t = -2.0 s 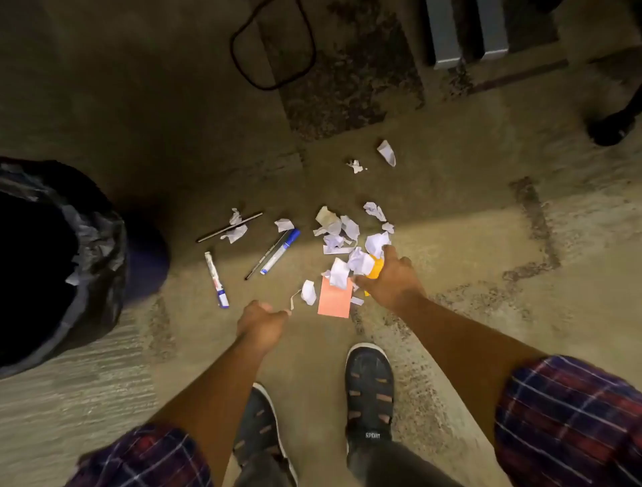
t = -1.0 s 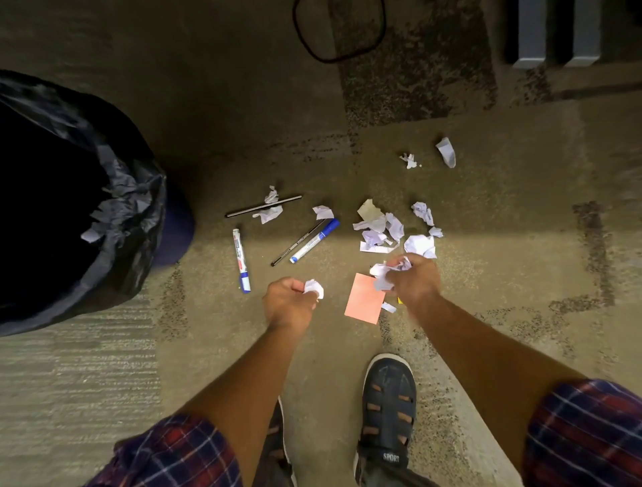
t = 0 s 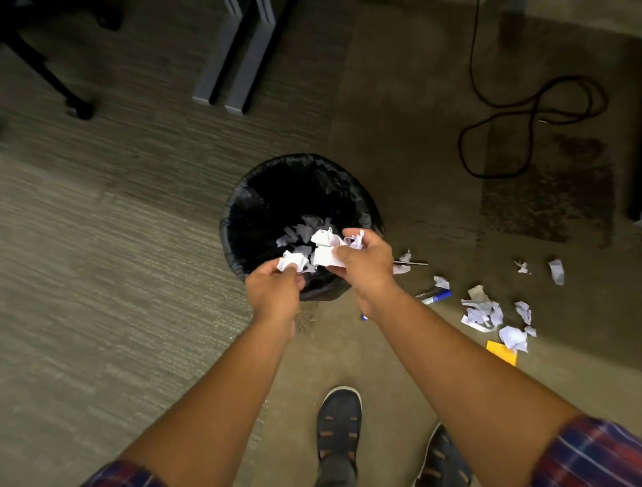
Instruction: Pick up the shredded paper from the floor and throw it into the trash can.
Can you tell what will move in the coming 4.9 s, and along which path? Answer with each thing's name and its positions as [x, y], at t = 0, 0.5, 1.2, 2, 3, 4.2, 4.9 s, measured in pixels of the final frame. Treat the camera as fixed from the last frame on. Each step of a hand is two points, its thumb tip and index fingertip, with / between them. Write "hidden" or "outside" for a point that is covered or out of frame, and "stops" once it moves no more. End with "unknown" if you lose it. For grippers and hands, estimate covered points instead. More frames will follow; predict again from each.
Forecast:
twisted white paper scrap: [402, 265] [402, 265] [402, 265] [415, 268] [390, 266] hidden hidden
small white paper scrap: [441, 282] [441, 282] [441, 282] [448, 283] [432, 266] hidden hidden
left hand: [291, 265]/[288, 258] [306, 268]/[303, 254] [410, 283]/[404, 260] [412, 264]/[415, 265] [381, 272]/[383, 264] [375, 270]/[369, 263] [486, 335]/[481, 289]
right hand: [337, 248]/[341, 235] [360, 271]/[369, 253] [464, 298]/[465, 294] [452, 282]/[448, 282] [432, 265]/[434, 265] [455, 321]/[455, 307] [513, 340]/[540, 326]

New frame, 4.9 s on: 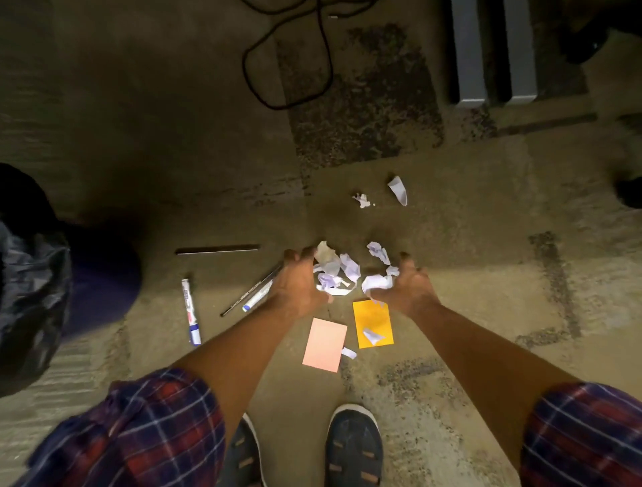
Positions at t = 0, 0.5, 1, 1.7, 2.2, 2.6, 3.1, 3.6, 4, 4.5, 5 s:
bunch of cream and white paper scraps: [327, 263] [331, 260] [325, 274] [186, 293] outside outside outside hidden hidden hidden hidden
bunch of white paper scraps: [378, 281] [344, 265] [349, 270] [253, 284] outside outside outside hidden hidden hidden hidden
tiny crumpled paper ball: hidden hidden hidden hidden [334, 289] [334, 289] [334, 289] [334, 289] [334, 289] [334, 289] [319, 297]
pair of small white paper strips: [372, 336] [372, 336] [372, 336] [372, 336] [372, 336] [372, 336] [372, 336] [372, 336] [372, 336] [370, 336] [349, 357]
left hand: [335, 303]/[318, 248] [330, 274]/[332, 254] [321, 282]/[318, 282] [196, 319]/[196, 319] outside outside outside outside [254, 293]/[259, 274] [336, 306]/[339, 287] [316, 298]/[320, 294]
right hand: [369, 296]/[398, 263] [341, 276]/[347, 261] [348, 275]/[345, 265] [249, 288]/[252, 274] outside outside outside [252, 272]/[248, 260] [386, 318]/[386, 311] [367, 338]/[371, 330] [347, 357]/[350, 343]

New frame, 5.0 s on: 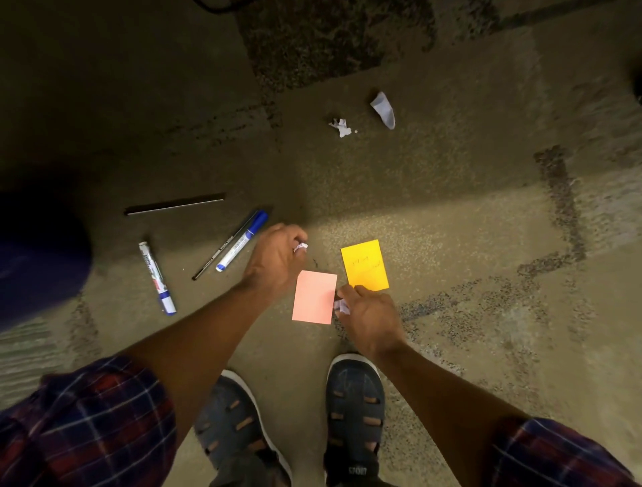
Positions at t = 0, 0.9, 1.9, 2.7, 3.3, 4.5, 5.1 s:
tiny crumpled paper ball: [301, 246] [189, 296] hidden hidden hidden hidden hidden
pair of small white paper strips: [342, 306] [248, 295] hidden hidden hidden hidden hidden
small ragged paper scrap: [341, 128] [341, 128] [341, 128] [341, 128] [341, 128] [322, 144] [22, 244]
curled white paper strip: [383, 109] [383, 109] [383, 109] [383, 109] [383, 109] [396, 155] [140, 223]
left hand: [297, 248]/[302, 243] [179, 297]/[173, 285] outside [257, 200]/[239, 142] [355, 144]/[348, 114] [318, 150]/[325, 155] [23, 250]/[12, 247]
right hand: [339, 308]/[341, 292] [251, 281]/[253, 279] outside [350, 191]/[367, 154] [385, 114]/[399, 94] [401, 145]/[399, 140] [140, 208]/[135, 192]

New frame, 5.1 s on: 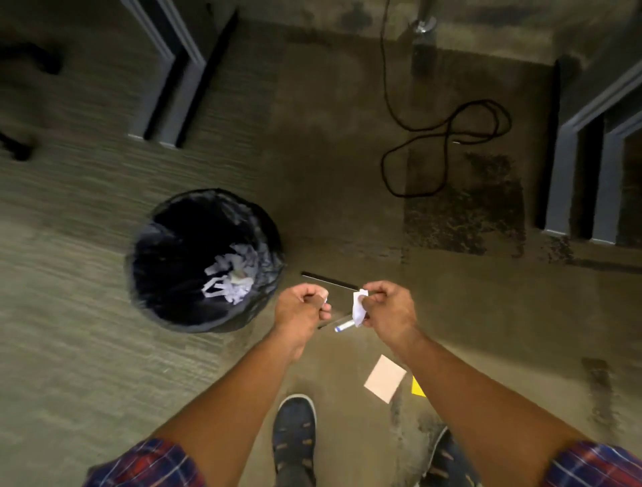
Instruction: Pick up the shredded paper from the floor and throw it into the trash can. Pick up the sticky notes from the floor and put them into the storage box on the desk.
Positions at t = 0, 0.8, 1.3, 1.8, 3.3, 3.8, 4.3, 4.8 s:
pink sticky note pad: [385, 379] [385, 379] [385, 379] [385, 379] [390, 377] [382, 352] [320, 275] hidden
yellow sticky note pad: [417, 388] [417, 388] [417, 388] [417, 388] [426, 383] [433, 375] [390, 303] hidden
left hand: [320, 299]/[326, 300] [198, 282]/[194, 285] [212, 276]/[199, 282] [254, 248]/[251, 245] [382, 380]/[379, 381] [367, 360]/[374, 354] [288, 287]/[311, 290] unknown
right hand: [364, 302]/[363, 293] [241, 277]/[242, 262] [296, 274]/[298, 260] [389, 296]/[391, 285] [429, 378]/[435, 375] [447, 362]/[440, 354] [413, 260]/[408, 234] unknown

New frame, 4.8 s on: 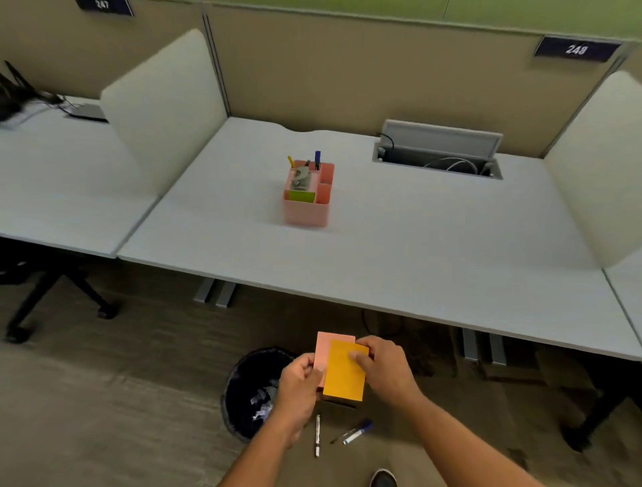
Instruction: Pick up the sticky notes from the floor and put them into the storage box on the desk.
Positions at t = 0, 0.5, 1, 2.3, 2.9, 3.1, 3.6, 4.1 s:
pink sticky note pad: [326, 351] [327, 298] [303, 247] [297, 184] [299, 199] [299, 194] stops
yellow sticky note pad: [345, 371] [348, 311] [320, 253] [295, 186] [297, 199] stops
left hand: [321, 367]/[331, 364] [330, 301]/[339, 305] [309, 252]/[305, 246] [282, 180]/[283, 170] [286, 206]/[288, 188] [292, 211]/[288, 189] [328, 235]/[309, 211] [371, 296]/[347, 264]
right hand: [352, 349]/[354, 342] [353, 290]/[355, 287] [325, 236]/[329, 236] [298, 178]/[301, 176] [299, 189]/[303, 187] [301, 193]/[304, 188] [346, 234]/[363, 211] [409, 305]/[427, 277]

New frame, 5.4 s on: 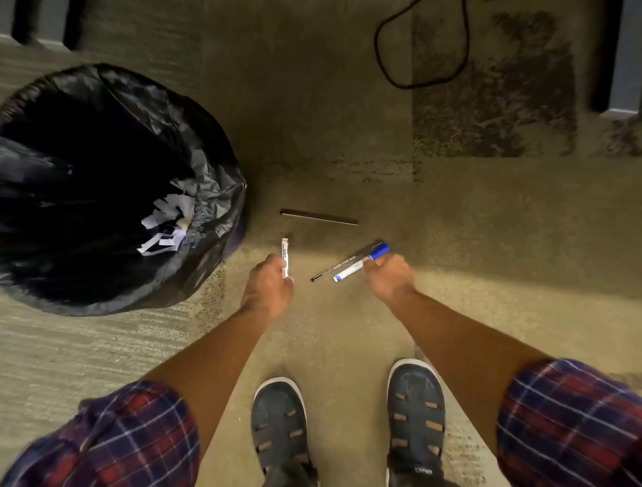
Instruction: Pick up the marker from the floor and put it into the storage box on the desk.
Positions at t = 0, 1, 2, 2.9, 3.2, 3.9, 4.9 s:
white marker with blue band: [285, 261] [309, 266] hidden hidden hidden hidden hidden
white marker with blue cap: [361, 263] [383, 272] hidden hidden hidden hidden hidden
left hand: [289, 280]/[284, 271] [314, 278]/[315, 267] unknown
right hand: [365, 259]/[370, 274] [383, 259]/[389, 271] unknown

